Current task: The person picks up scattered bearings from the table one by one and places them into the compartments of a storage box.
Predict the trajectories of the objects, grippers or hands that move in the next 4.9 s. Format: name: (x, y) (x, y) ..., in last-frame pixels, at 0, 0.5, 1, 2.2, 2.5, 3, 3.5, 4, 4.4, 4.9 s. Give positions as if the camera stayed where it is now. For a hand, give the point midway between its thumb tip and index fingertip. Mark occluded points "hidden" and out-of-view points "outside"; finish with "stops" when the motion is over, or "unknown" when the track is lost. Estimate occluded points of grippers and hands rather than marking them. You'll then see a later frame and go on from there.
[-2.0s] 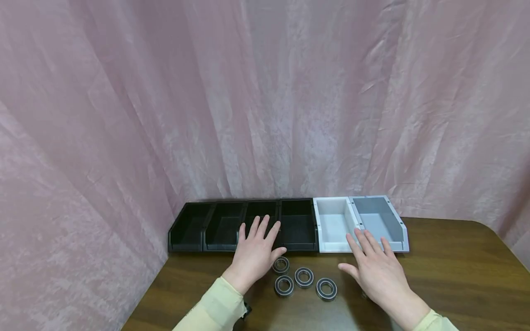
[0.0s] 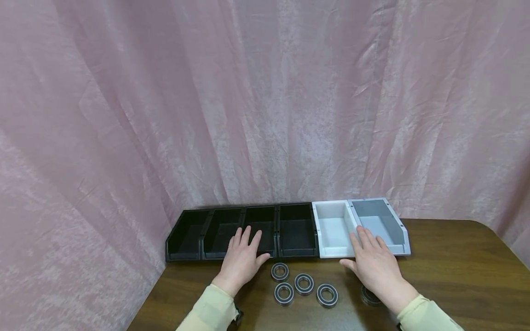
row of joined black, white and grey storage bins: (287, 231) (294, 231) (300, 233) stops
left hand: (262, 242) (268, 241) (274, 241) (260, 232) (257, 233) (255, 235) (260, 235) (290, 241) stops

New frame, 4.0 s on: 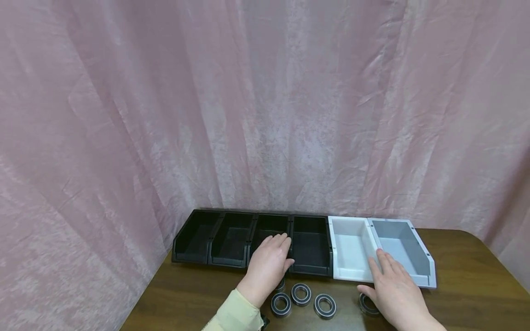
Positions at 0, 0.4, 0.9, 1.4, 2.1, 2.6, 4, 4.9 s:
right hand: (361, 272) (361, 273) (362, 271) (358, 289) (361, 310) stops

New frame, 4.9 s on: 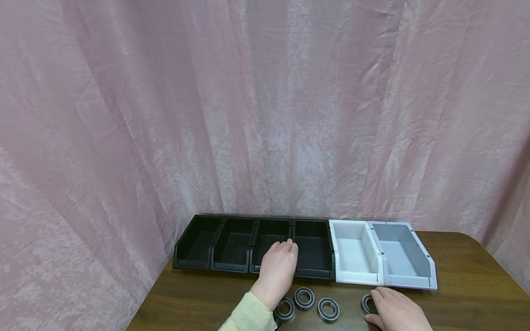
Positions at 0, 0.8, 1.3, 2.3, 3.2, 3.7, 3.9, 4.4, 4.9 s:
steel ball bearing with black seal: (373, 305) (374, 307) (372, 305) (373, 289) (373, 283) (375, 283) (375, 281) (376, 275) (377, 273)
right hand: (364, 313) (365, 314) (364, 311) (364, 290) (364, 285) (365, 283) (366, 282) (368, 278) (368, 277)

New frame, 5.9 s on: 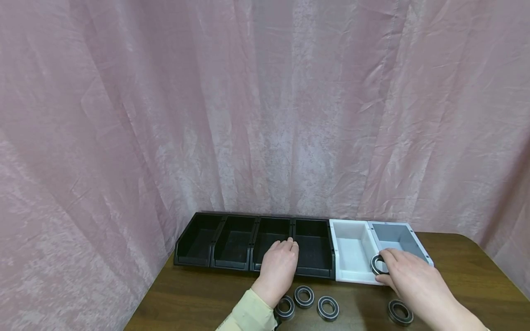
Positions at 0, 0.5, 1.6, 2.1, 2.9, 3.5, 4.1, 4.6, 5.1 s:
steel ball bearing with black seal: (382, 266) (387, 260) (395, 254) (397, 253) (395, 259) (396, 262) stops
right hand: (375, 271) (381, 267) (391, 261) (394, 259) (390, 263) (392, 262) (393, 262) (392, 261) (388, 258)

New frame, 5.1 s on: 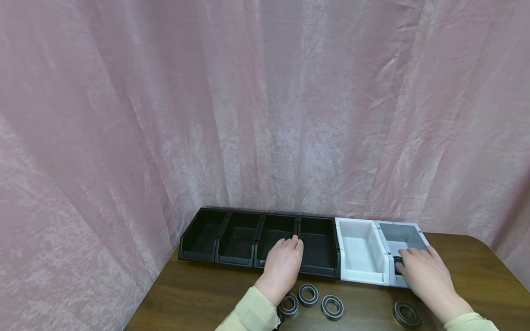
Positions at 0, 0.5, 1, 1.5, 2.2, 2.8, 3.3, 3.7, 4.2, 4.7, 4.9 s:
right hand: (395, 259) (396, 263) (400, 274) (401, 280) (395, 277) (400, 288) (403, 287) (406, 285) stops

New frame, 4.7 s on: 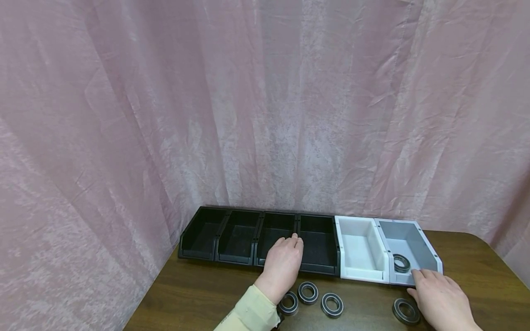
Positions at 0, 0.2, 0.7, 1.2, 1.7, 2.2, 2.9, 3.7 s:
right hand: (409, 283) (408, 283) (410, 285) (412, 288) (412, 287) (410, 279) (402, 291) (399, 311)

